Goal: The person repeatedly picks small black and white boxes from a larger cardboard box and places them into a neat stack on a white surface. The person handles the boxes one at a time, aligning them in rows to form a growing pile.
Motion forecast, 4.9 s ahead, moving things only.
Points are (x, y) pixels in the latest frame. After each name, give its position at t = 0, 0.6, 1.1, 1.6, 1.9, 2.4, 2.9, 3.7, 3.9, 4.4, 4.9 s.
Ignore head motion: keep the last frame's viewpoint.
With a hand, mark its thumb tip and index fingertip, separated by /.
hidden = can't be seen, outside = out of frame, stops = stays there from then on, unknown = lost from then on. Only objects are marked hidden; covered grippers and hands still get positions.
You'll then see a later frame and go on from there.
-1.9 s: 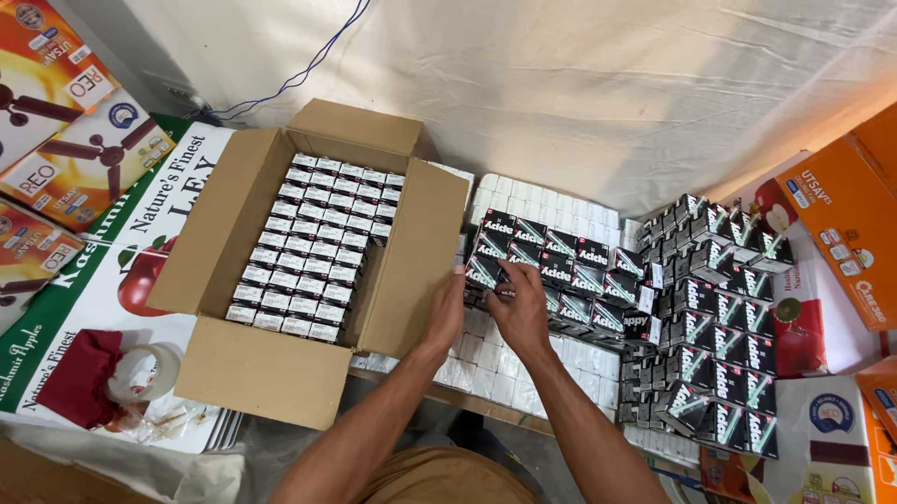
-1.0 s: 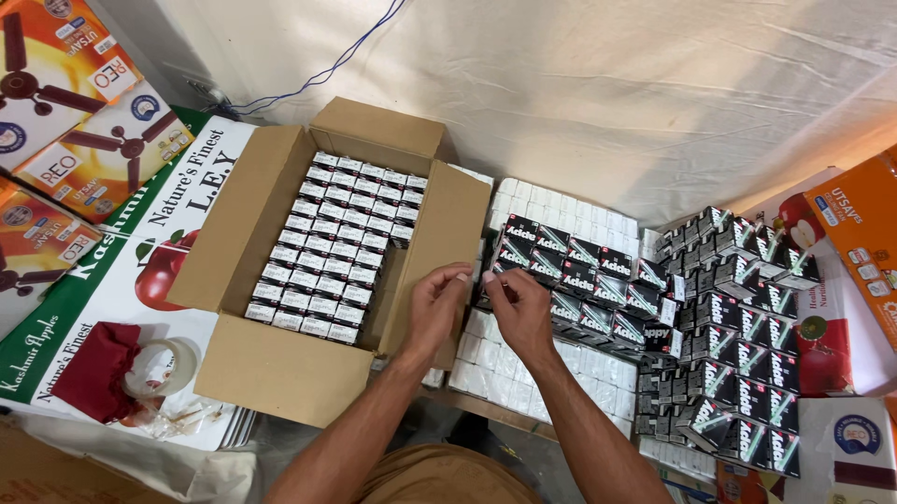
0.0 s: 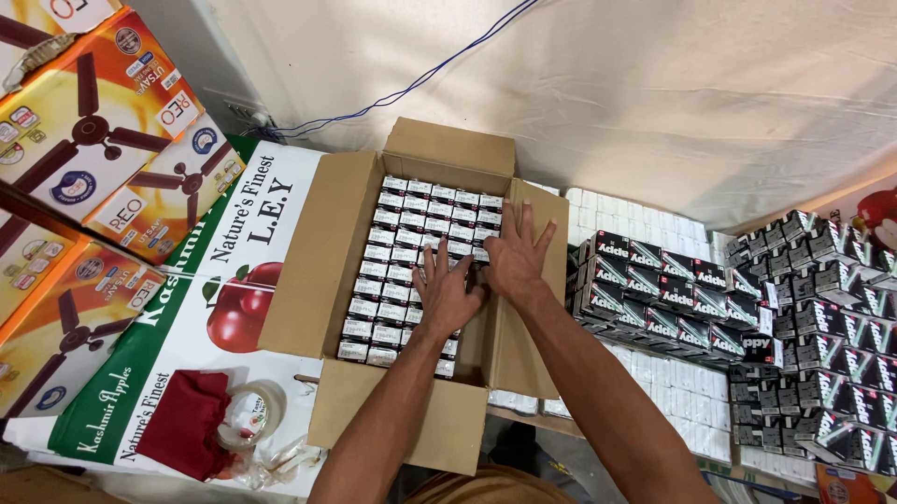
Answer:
small black and white box: (481, 255) (480, 257) (501, 259) (592, 313) (639, 347) (635, 304) stops
left hand: (477, 291)/(472, 259) (473, 291)/(470, 253) (509, 284)/(496, 244) (588, 336)/(582, 286) (601, 353)/(604, 307) (606, 302)/(589, 279) (588, 308)/(581, 284) (530, 279)/(537, 266) (480, 263)/(496, 256) (453, 237)/(467, 242) (449, 235)/(465, 242)
right hand: (486, 269)/(487, 252) (482, 270)/(490, 252) (506, 269)/(522, 259) (596, 346)/(612, 299) (646, 371)/(655, 331) (651, 325)/(653, 296) (652, 326)/(652, 304) (569, 296)/(572, 303) (525, 263)/(523, 267) (490, 248)/(490, 233) (487, 248)/(492, 229)

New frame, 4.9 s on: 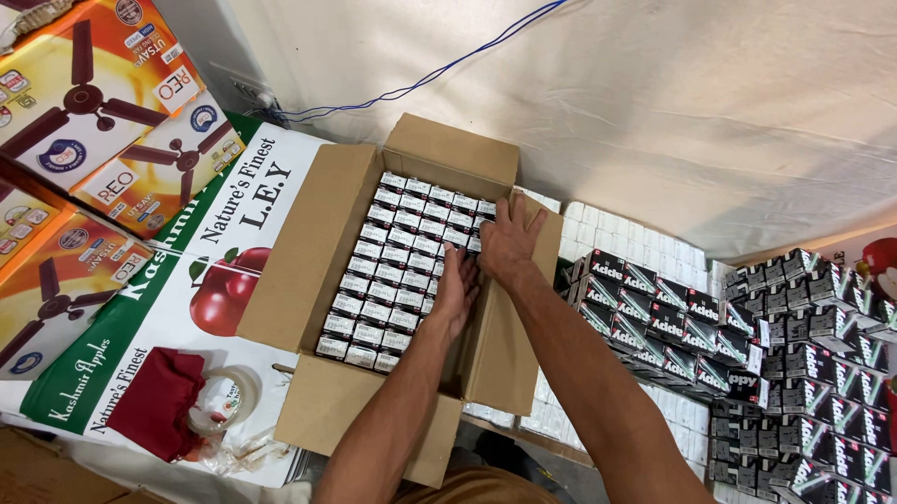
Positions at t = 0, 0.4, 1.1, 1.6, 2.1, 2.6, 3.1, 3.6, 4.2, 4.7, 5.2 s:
small black and white box: (475, 245) (485, 251) (593, 339) (666, 362) (666, 343) stops
small black and white box: (481, 224) (481, 224) (481, 224) (481, 224) (481, 224) (481, 224) (481, 224) (481, 224) (485, 220) (486, 226) (504, 239)
left hand: (443, 240)/(460, 248) (491, 278)/(473, 243) (602, 364)/(585, 317) (644, 392)/(663, 364) (639, 389)/(661, 359) (644, 387)/(660, 358) (608, 360)/(619, 343) (516, 295)/(507, 269) (461, 220)/(474, 226) (478, 235)/(465, 226) (520, 254)/(494, 234)
right hand: (483, 255)/(490, 236) (487, 265)/(501, 253) (605, 370)/(625, 337) (683, 395)/(695, 369) (678, 370)/(683, 354) (677, 372)/(685, 356) (637, 350)/(637, 336) (518, 278)/(520, 268) (495, 233)/(499, 218) (487, 239)/(498, 226) (506, 265)/(515, 254)

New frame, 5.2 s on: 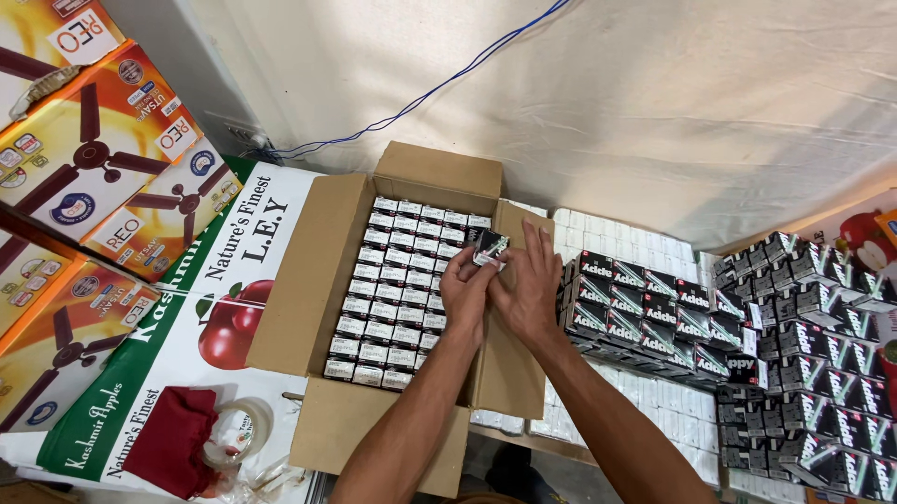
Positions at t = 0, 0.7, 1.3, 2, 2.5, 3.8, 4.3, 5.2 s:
small black and white box: (489, 249) (577, 291) (696, 364) (684, 347) (696, 349) stops
small black and white box: (479, 223) (479, 223) (479, 223) (479, 223) (479, 223) (471, 219) (488, 223) (530, 232)
left hand: (504, 262)/(479, 246) (578, 295)/(578, 300) (696, 366)/(686, 345) (672, 373)/(685, 348) (681, 367)/(691, 343) (451, 224)/(465, 235) (446, 208)/(465, 222) (534, 237)/(519, 216)
right hand: (492, 274)/(500, 262) (586, 325)/(588, 312) (679, 375)/(716, 362) (687, 368)/(707, 353) (713, 360)/(728, 343) (485, 236)/(483, 226) (477, 225)/(477, 222) (522, 243)/(546, 230)

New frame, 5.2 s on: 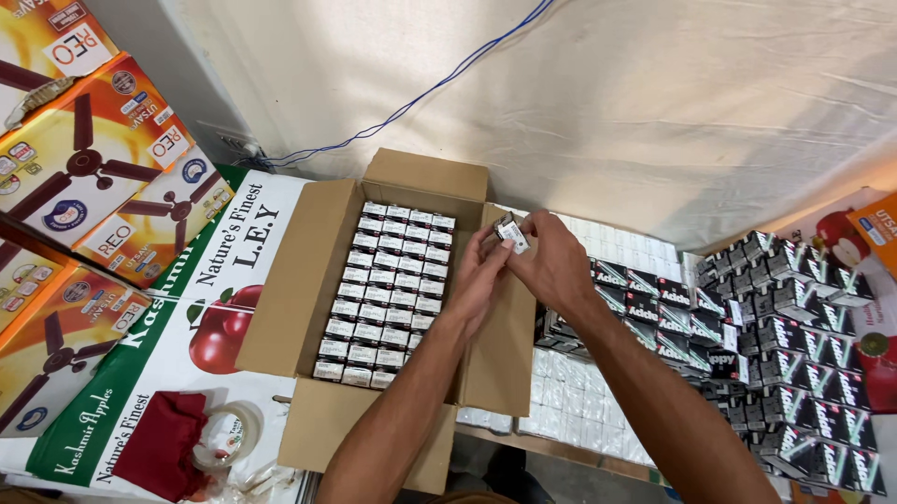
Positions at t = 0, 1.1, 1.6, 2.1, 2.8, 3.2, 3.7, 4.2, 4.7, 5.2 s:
small black and white box: (510, 235) (717, 354) (704, 349) stops
left hand: (513, 239)/(499, 220) (686, 382)/(699, 354) (680, 384)/(688, 358) (700, 396)/(732, 367) (704, 400)/(728, 370) (706, 400)/(732, 371) (668, 369)/(684, 353) (524, 325)/(527, 309) (414, 331)/(418, 320) (391, 367)/(392, 359)
right hand: (501, 245)/(525, 233) (709, 368)/(736, 355) (707, 373)/(720, 357) (722, 305)/(725, 286) (700, 301)/(707, 291) (712, 305)/(715, 289) (737, 297)/(734, 282) (569, 325)/(560, 312) (459, 323)/(450, 313) (397, 386)/(416, 359)

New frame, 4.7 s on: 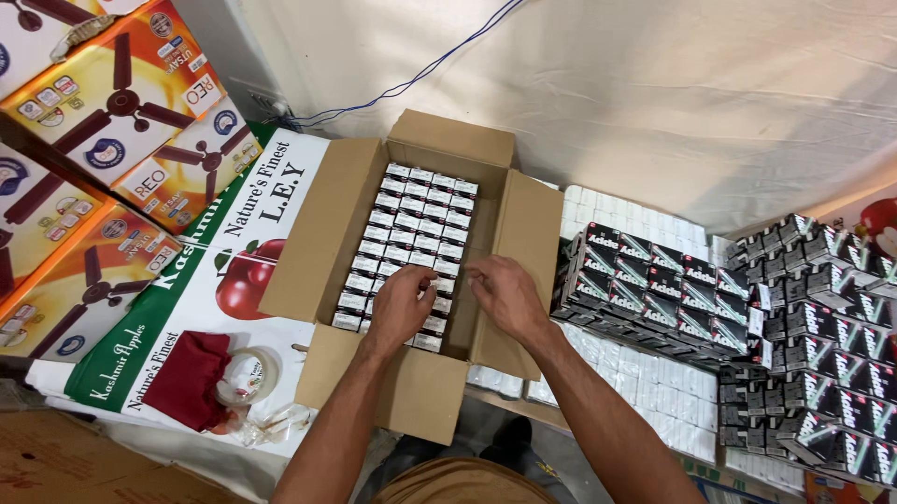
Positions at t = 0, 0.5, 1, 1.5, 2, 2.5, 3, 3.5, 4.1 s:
small black and white box: (428, 342) (421, 333) (424, 334) (453, 326) (519, 283) (596, 265) (620, 229) (612, 231) (610, 232)
left hand: (431, 288)/(435, 279) (406, 323)/(408, 316) (410, 318)/(405, 315) (447, 303)/(455, 289) (516, 311)/(505, 256) (591, 259)/(574, 250) (604, 207)/(600, 209) (601, 201)/(596, 207) (538, 243)/(546, 233)
right hand: (475, 283)/(468, 272) (410, 342)/(431, 319) (421, 349)/(437, 318) (464, 338)/(463, 299) (534, 289)/(540, 265) (597, 275)/(602, 243) (623, 237)/(632, 207) (613, 237)/(624, 210) (583, 262)/(578, 245)

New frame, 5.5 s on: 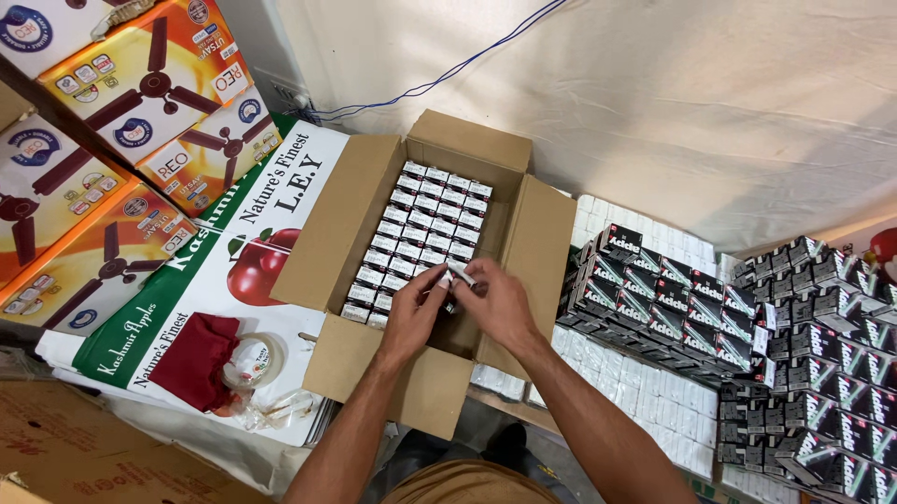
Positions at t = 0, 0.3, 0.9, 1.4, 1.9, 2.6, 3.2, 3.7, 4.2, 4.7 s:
small black and white box: (455, 276) (467, 278) (548, 290) (675, 266) (658, 253) stops
left hand: (443, 279)/(450, 263) (480, 298)/(464, 264) (549, 301)/(554, 299) (607, 278)/(596, 246) (617, 242)/(606, 222) (623, 240)/(607, 224) (578, 268)/(579, 254) (457, 277)/(460, 267) (436, 309)/(432, 294) (440, 314)/(436, 297)
right hand: (454, 286)/(467, 275) (487, 274)/(487, 261) (550, 310)/(561, 283) (683, 285)/(698, 254) (667, 265)/(672, 236) (671, 269)/(679, 239) (641, 275)/(643, 257) (506, 302)/(497, 286) (452, 317)/(457, 298) (453, 320)/(461, 299)

